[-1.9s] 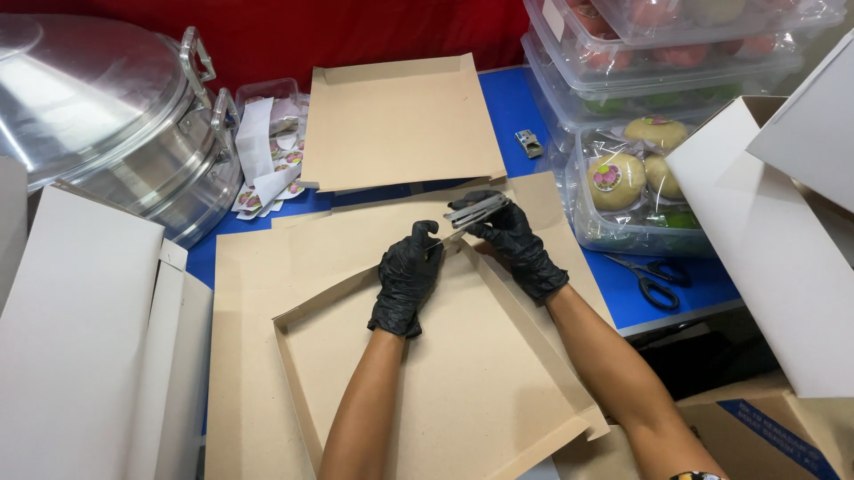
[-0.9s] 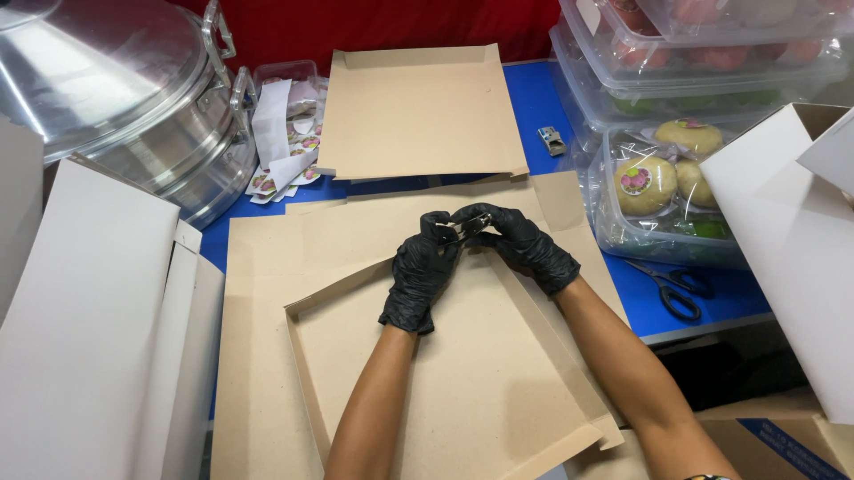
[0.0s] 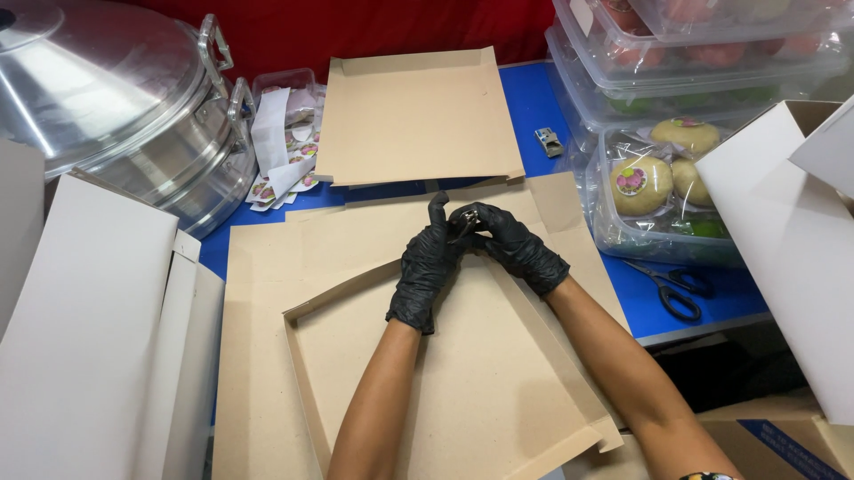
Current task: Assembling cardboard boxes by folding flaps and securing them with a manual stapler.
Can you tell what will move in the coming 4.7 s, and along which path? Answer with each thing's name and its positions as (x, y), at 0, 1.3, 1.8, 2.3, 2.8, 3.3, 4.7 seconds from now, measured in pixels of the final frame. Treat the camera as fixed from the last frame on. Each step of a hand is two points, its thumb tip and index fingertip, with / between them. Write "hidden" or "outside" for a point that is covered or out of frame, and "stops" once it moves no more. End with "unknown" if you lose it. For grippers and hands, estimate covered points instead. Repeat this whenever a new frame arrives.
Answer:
shallow brown cardboard box tray: (451, 379) (457, 378) (461, 382) (463, 381) (434, 377) (442, 337) (471, 357)
small metal stapler: (467, 223) (490, 206) (486, 210) (489, 210) (534, 187) (556, 189) (433, 197)
left hand: (469, 241)/(446, 205) (456, 241)/(455, 192) (459, 249)/(460, 202) (461, 246)/(464, 225) (433, 237)/(439, 213) (332, 270)/(330, 243) (393, 204)/(393, 186)
right hand: (454, 239)/(451, 222) (466, 220)/(474, 199) (473, 218)/(475, 213) (470, 212)/(476, 203) (546, 179)/(539, 174) (573, 174)/(560, 178) (436, 212)/(441, 199)

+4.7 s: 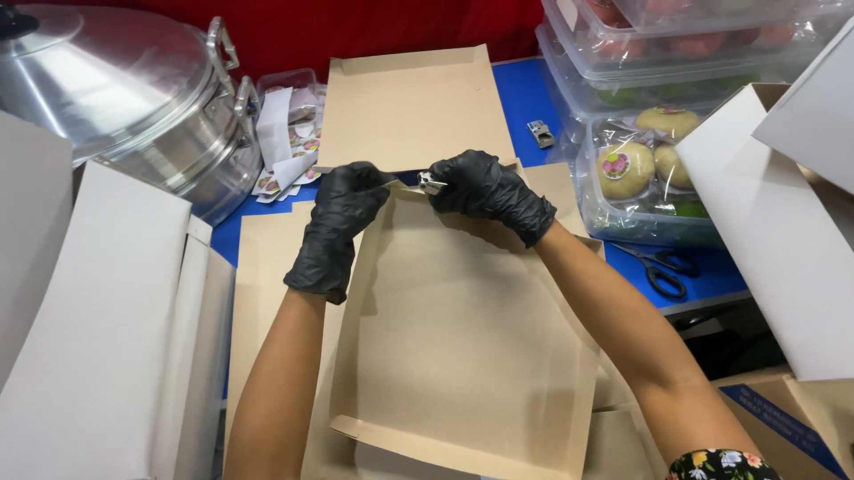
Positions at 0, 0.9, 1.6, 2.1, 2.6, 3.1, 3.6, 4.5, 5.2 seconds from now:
shallow brown cardboard box tray: (467, 333) (479, 350) (479, 333) (462, 303) (463, 306) (463, 313) (474, 323) (497, 324) (500, 323)
small metal stapler: (430, 183) (423, 216) (378, 235) (398, 339) (422, 379) (518, 164) (491, 167) (428, 240) (393, 232)
left hand: (392, 191)/(392, 174) (389, 219)/(394, 215) (366, 250)/(363, 242) (338, 241)/(334, 232) (339, 238)/(334, 231) (341, 241)/(338, 234) (355, 242)/(351, 234) (375, 243)/(369, 233) (377, 248)/(370, 243)
right hand: (432, 198)/(437, 185) (418, 236)/(428, 222) (371, 247)/(377, 229) (376, 360)/(375, 359) (403, 399)/(395, 399) (504, 173)/(509, 156) (457, 157)/(466, 168) (414, 259)/(416, 246) (381, 248)/(376, 221)

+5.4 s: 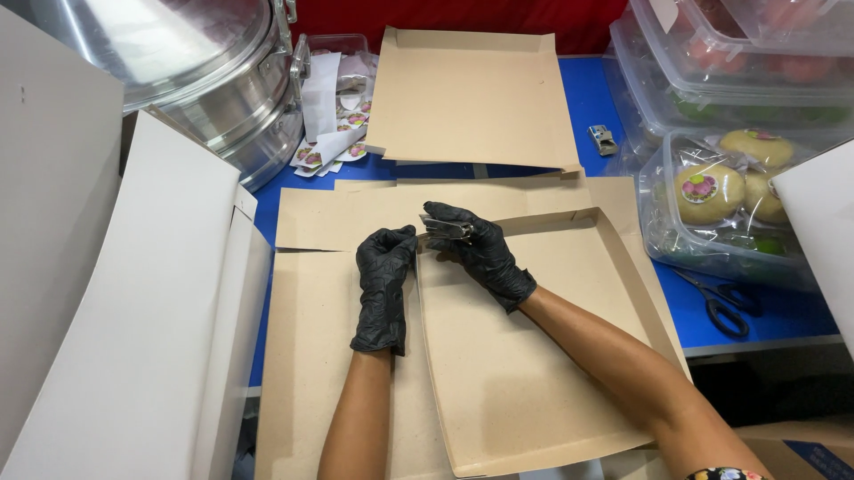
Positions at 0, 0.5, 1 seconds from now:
small metal stapler: (447, 228) (440, 223) (432, 219)
right hand: (435, 240)/(435, 206) (425, 230)/(425, 201) (414, 234)/(416, 222)

